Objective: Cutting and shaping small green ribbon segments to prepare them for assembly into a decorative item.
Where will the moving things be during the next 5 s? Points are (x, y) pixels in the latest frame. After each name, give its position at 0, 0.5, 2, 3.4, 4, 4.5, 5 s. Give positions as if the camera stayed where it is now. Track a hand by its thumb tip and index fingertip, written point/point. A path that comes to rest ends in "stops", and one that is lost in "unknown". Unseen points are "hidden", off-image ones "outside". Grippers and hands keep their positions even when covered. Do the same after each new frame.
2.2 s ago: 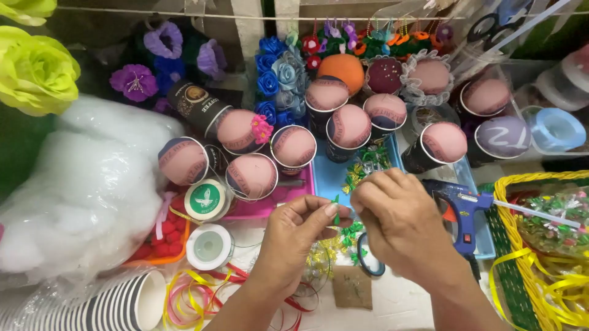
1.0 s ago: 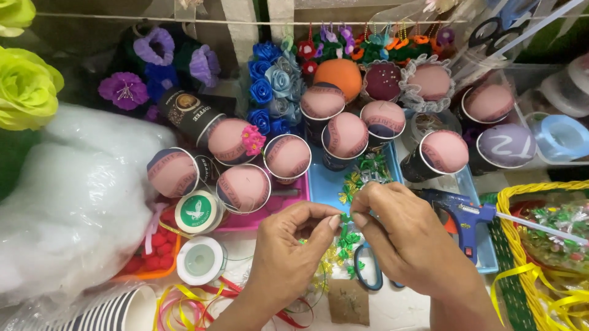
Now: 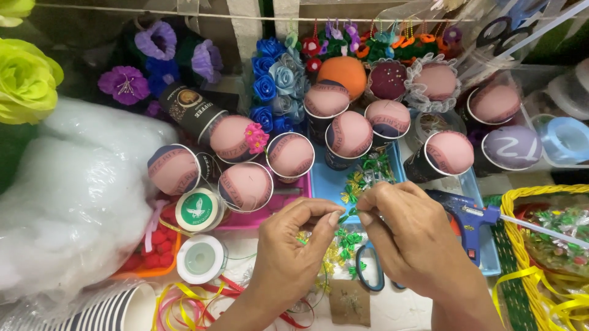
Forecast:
small folded green ribbon piece: (348, 215) (346, 216) (338, 211) (336, 204) (338, 210) (343, 217) (341, 215)
left hand: (334, 216)/(342, 215) (340, 219)/(343, 219) (334, 214)/(336, 215) (324, 212)/(332, 209) (332, 218)/(334, 219) (333, 227)/(335, 232) (334, 221)/(332, 228)
right hand: (365, 212)/(367, 216) (366, 216)/(366, 227) (355, 218)/(356, 231) (345, 214)/(350, 221) (349, 219)/(355, 228) (363, 222)/(367, 230) (347, 223)/(356, 229)

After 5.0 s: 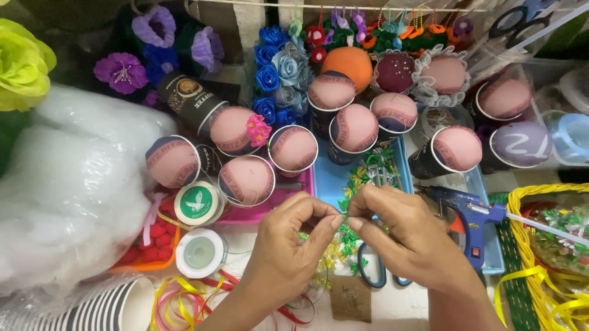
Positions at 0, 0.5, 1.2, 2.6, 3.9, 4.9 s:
left hand: (338, 218)/(336, 224) (331, 215)/(334, 218) (336, 216)/(339, 219) (331, 224)/(337, 226) (315, 213)/(329, 215) (339, 221)/(341, 224)
right hand: (351, 220)/(360, 226) (358, 216)/(367, 227) (355, 216)/(358, 217) (351, 223)/(357, 224) (357, 220)/(369, 230) (348, 223)/(353, 239)

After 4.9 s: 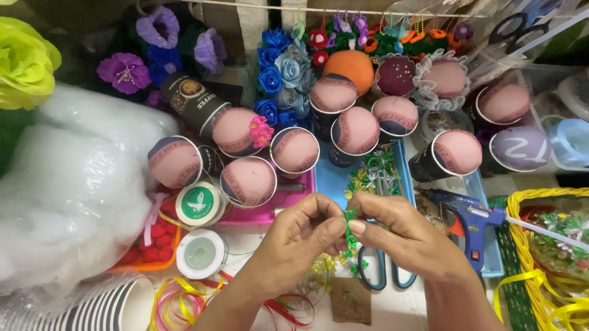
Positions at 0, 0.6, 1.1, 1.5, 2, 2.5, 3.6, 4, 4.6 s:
small folded green ribbon piece: (350, 216) (343, 216) (344, 224) (345, 218) (345, 218) (334, 207) (341, 211) (335, 206) (340, 216)
left hand: (342, 222)/(342, 225) (340, 218)/(333, 217) (339, 221)/(339, 225) (341, 217)/(339, 218) (337, 215)/(337, 219) (328, 203)/(328, 210) (338, 222)/(337, 216) (334, 217)/(333, 214) (339, 223)/(339, 219)
right hand: (350, 225)/(355, 240) (349, 225)/(356, 232) (359, 220)/(365, 233) (354, 214)/(357, 220) (354, 213)/(360, 224) (342, 221)/(349, 225) (350, 217)/(355, 227) (342, 225)/(346, 231) (349, 221)/(356, 227)

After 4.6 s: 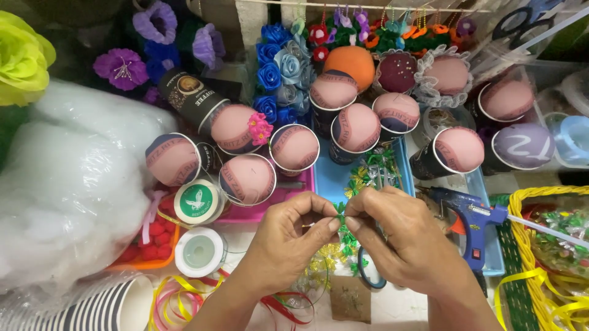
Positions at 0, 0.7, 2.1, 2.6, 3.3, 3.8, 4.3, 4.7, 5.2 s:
small folded green ribbon piece: (341, 214) (345, 220) (334, 217) (337, 223) (331, 210) (335, 211) (335, 214) (336, 211) (365, 241)
left hand: (339, 221)/(339, 217) (339, 230)/(339, 226) (331, 225)/(324, 230) (336, 229)/(329, 234) (329, 216)/(326, 221) (337, 217)/(335, 218) (330, 209)/(329, 210) (330, 211)/(333, 214) (317, 217)/(324, 205)
right hand: (350, 219)/(356, 226) (360, 219)/(365, 231) (351, 218)/(359, 228) (345, 220)/(352, 222) (343, 216)/(340, 217) (342, 220)/(352, 229) (340, 218)/(345, 221) (338, 216)/(347, 225) (368, 237)/(370, 243)

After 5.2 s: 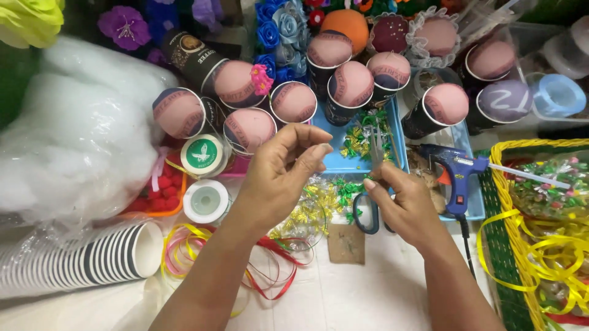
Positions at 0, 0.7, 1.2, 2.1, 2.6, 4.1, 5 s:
small folded green ribbon piece: (366, 185) (357, 177) hidden hidden hidden hidden hidden
left hand: (323, 147)/(329, 140) (322, 168)/(327, 163) (328, 167)/(329, 167) (289, 159)/(292, 164) (299, 164)/(299, 165) (305, 168)/(310, 170) (315, 140)/(343, 86)
right hand: (369, 180)/(370, 187) (356, 173)/(359, 163) (351, 168)/(354, 172) (444, 198)/(438, 212) (448, 233)/(453, 210) (369, 158)/(354, 149) (359, 150)/(365, 165)

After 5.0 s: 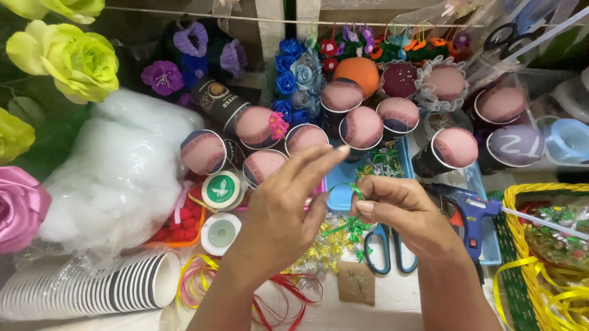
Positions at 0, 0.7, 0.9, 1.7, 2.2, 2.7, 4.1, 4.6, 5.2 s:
thin green ribbon strip: (355, 191) (349, 191) (367, 185) (365, 177) (355, 182) (357, 200) (360, 196) (357, 181) (357, 190)
left hand: (320, 193)/(345, 148) (319, 176)/(332, 170) (330, 194)/(351, 183) (359, 193)/(356, 181) (351, 194)/(359, 198) (356, 206)/(348, 231) (361, 207)/(362, 204) (346, 192)/(353, 194) (345, 189)/(356, 195)
right hand: (361, 202)/(367, 215) (366, 201)/(362, 217) (377, 193)/(372, 203) (370, 184)/(362, 183) (376, 181)/(358, 185) (364, 190)/(362, 198) (370, 184)/(368, 190) (384, 175)/(360, 181) (371, 177)/(368, 192)

